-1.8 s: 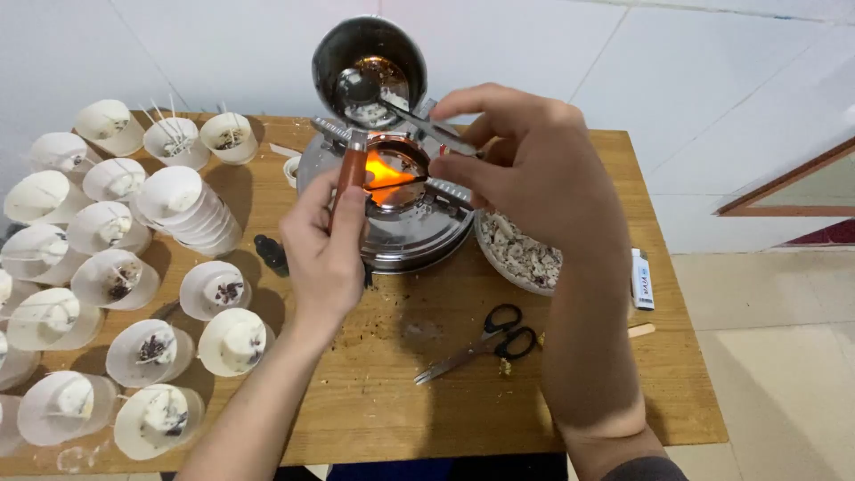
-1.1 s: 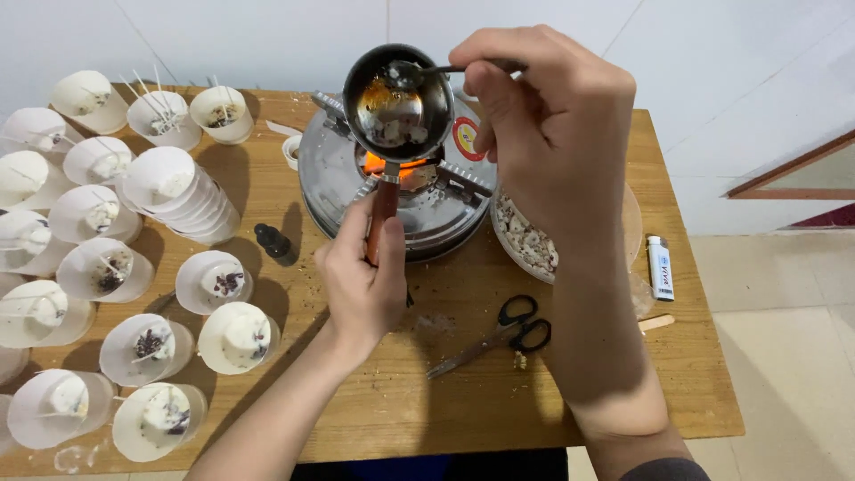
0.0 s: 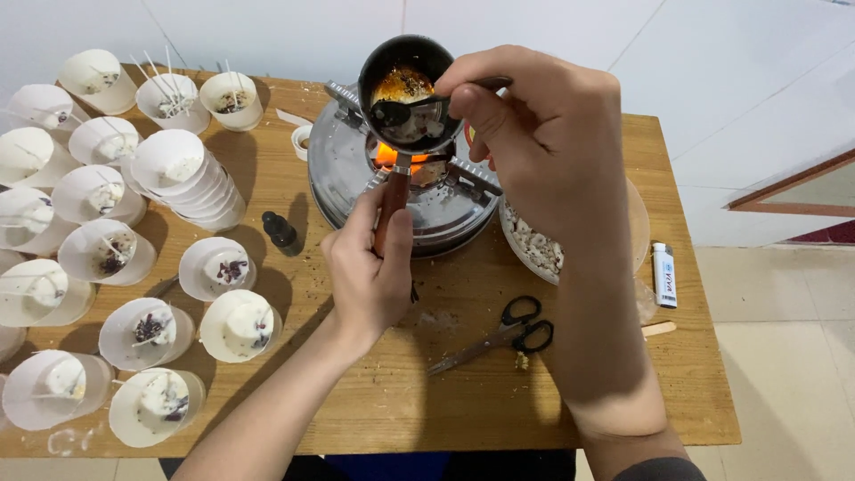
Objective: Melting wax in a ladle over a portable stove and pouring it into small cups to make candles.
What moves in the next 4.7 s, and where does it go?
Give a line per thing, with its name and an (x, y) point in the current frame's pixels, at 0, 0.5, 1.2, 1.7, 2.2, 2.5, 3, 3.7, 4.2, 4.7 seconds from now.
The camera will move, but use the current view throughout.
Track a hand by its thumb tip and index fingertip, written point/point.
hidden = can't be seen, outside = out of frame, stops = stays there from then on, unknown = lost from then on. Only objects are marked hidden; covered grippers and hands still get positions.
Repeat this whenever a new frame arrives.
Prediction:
metal spoon: (436, 98) (460, 66) (481, 91) (478, 94) (471, 77) (472, 76) (472, 88) (488, 50) (458, 80) (453, 88)
right hand: (455, 84)/(445, 93) (487, 56)/(475, 64) (509, 53)/(495, 82) (511, 62)/(491, 81) (505, 46)/(488, 65) (503, 53)/(489, 74) (504, 60)/(491, 71) (534, 25)/(506, 39) (495, 55)/(471, 77) (482, 63)/(467, 87)

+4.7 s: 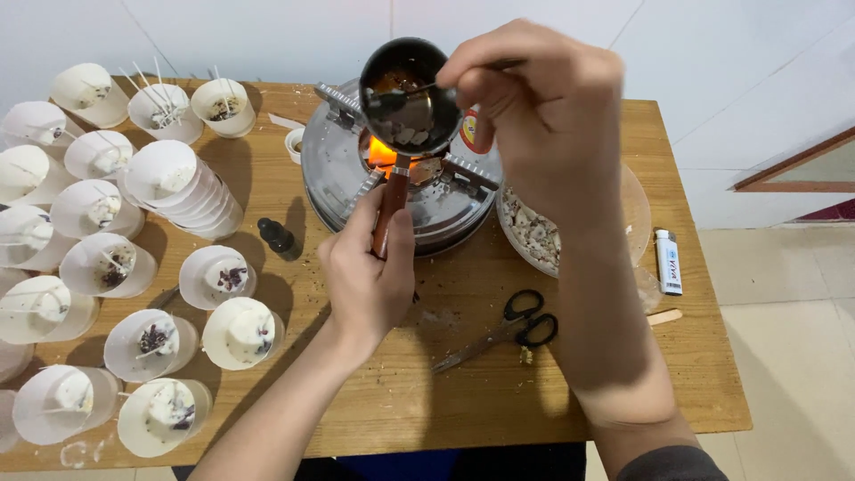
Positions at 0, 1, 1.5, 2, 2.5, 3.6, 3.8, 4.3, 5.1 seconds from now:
steel ladle with wooden handle: (409, 115) (408, 113) (405, 111) (409, 114) (407, 114) (387, 109) stops
metal spoon: (436, 86) (455, 80) (473, 84) (465, 79) (456, 81) (459, 55) (463, 49) (449, 83) (463, 42)
left hand: (398, 212)/(401, 192) (394, 211)/(401, 192) (391, 212)/(397, 189) (395, 211)/(400, 192) (396, 212)/(401, 192) (382, 203)/(392, 186) stops
right hand: (464, 58)/(451, 83) (482, 48)/(468, 76) (492, 45)/(484, 76) (479, 47)/(472, 74) (471, 44)/(462, 75) (507, 18)/(484, 34) (504, 20)/(479, 40) (477, 47)/(461, 68) (514, 13)/(487, 32)

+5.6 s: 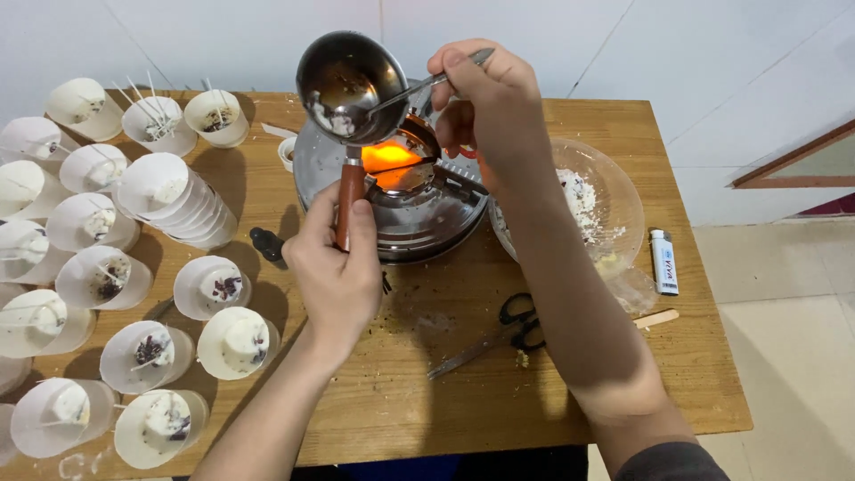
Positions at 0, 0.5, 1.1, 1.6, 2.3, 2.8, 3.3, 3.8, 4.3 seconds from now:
metal spoon: (415, 88) (438, 54) (427, 83) (426, 61) (431, 80) (422, 67) (419, 56) (414, 63) (429, 87)
right hand: (449, 56)/(435, 73) (491, 24)/(467, 35) (461, 48)/(441, 69) (479, 33)/(458, 42) (464, 47)/(443, 67) (471, 38)/(449, 48) (464, 39)/(439, 48) (454, 48)/(431, 61) (459, 60)/(439, 79)

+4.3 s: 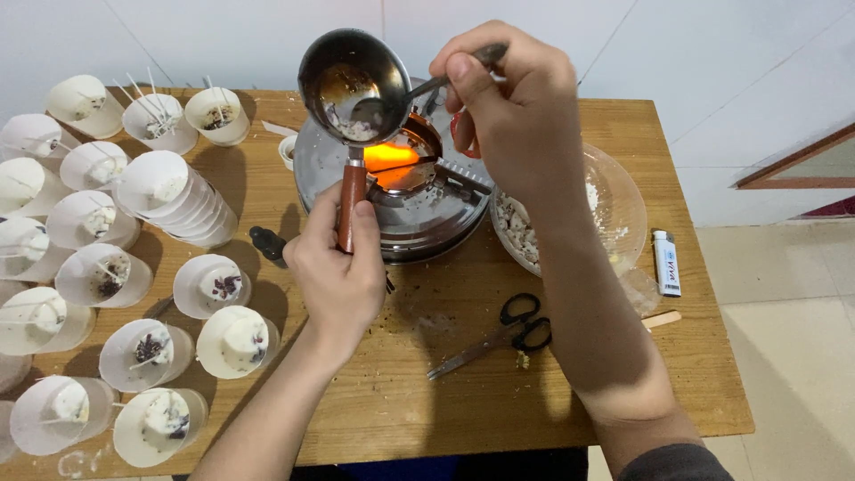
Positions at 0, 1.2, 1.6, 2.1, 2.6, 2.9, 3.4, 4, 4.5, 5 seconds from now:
metal spoon: (429, 86) (412, 82) (423, 94) (429, 64) (423, 68) (410, 81) (405, 84) (409, 85) (412, 80) (403, 85)
right hand: (460, 58)/(440, 77) (444, 59)/(424, 83) (454, 79)/(435, 90) (468, 38)/(449, 61) (457, 46)/(436, 70) (438, 57)/(424, 86) (432, 63)/(419, 89) (440, 61)/(424, 88) (445, 59)/(426, 86) (436, 63)/(418, 93)

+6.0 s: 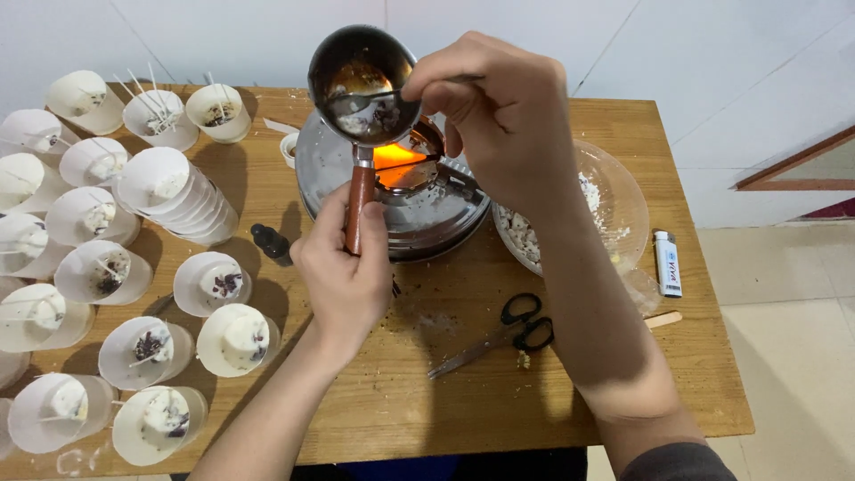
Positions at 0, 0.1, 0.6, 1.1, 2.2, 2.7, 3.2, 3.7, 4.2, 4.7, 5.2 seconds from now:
metal spoon: (398, 92) (399, 92) (412, 71) (411, 73) (416, 81) (416, 90) (444, 90) (430, 71) (434, 63) (422, 91) (434, 54)
left hand: (370, 203)/(379, 190) (370, 202)/(376, 184) (371, 204)/(377, 191) (370, 204)/(376, 186) (374, 210)/(382, 187) (372, 204)/(372, 181) (375, 206)/(389, 210) (374, 205)/(375, 182) (373, 206)/(374, 182) (371, 205)/(363, 180) (369, 204)/(366, 178)
right hand: (427, 74)/(411, 97) (427, 76)/(411, 95) (446, 61)/(422, 87) (440, 61)/(424, 87) (447, 58)/(425, 92) (444, 63)/(426, 93) (476, 51)/(457, 75) (476, 42)/(454, 55) (477, 43)/(456, 64) (459, 64)/(442, 76) (490, 35)/(463, 43)

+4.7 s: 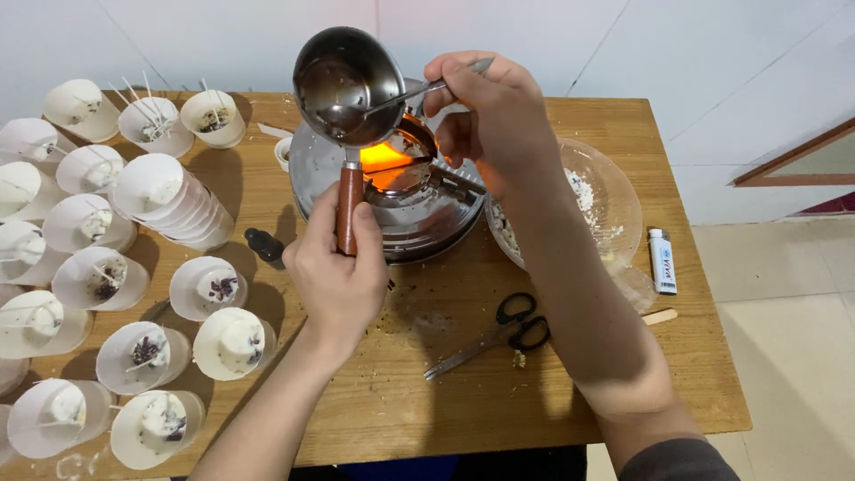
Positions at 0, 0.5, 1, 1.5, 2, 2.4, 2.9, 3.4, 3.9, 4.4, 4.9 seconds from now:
steel ladle with wooden handle: (349, 107) (352, 109) (355, 110) (352, 107) (359, 110) (344, 104) (352, 106) (355, 106) (369, 109) (369, 107) (381, 111)
metal spoon: (412, 94) (421, 57) (428, 84) (414, 77) (436, 49) (422, 86) (424, 62) (450, 38) (409, 76) (435, 88) (425, 78)
left hand: (363, 206)/(355, 182) (361, 206)/(358, 181) (365, 207)/(367, 189) (361, 206)/(357, 182) (365, 206)/(365, 185) (362, 209)/(352, 184) (361, 209)/(358, 185) (361, 212)/(360, 187) (367, 219)/(367, 189) (369, 215)/(368, 185) (372, 217)/(377, 192)
right hand: (447, 66)/(431, 78) (475, 37)/(448, 45) (464, 52)/(442, 74) (463, 52)/(443, 57) (485, 30)/(458, 45) (464, 52)/(447, 69) (479, 40)/(457, 47) (496, 30)/(471, 40) (443, 72)/(421, 87) (464, 65)/(449, 79) (482, 72)/(449, 96)

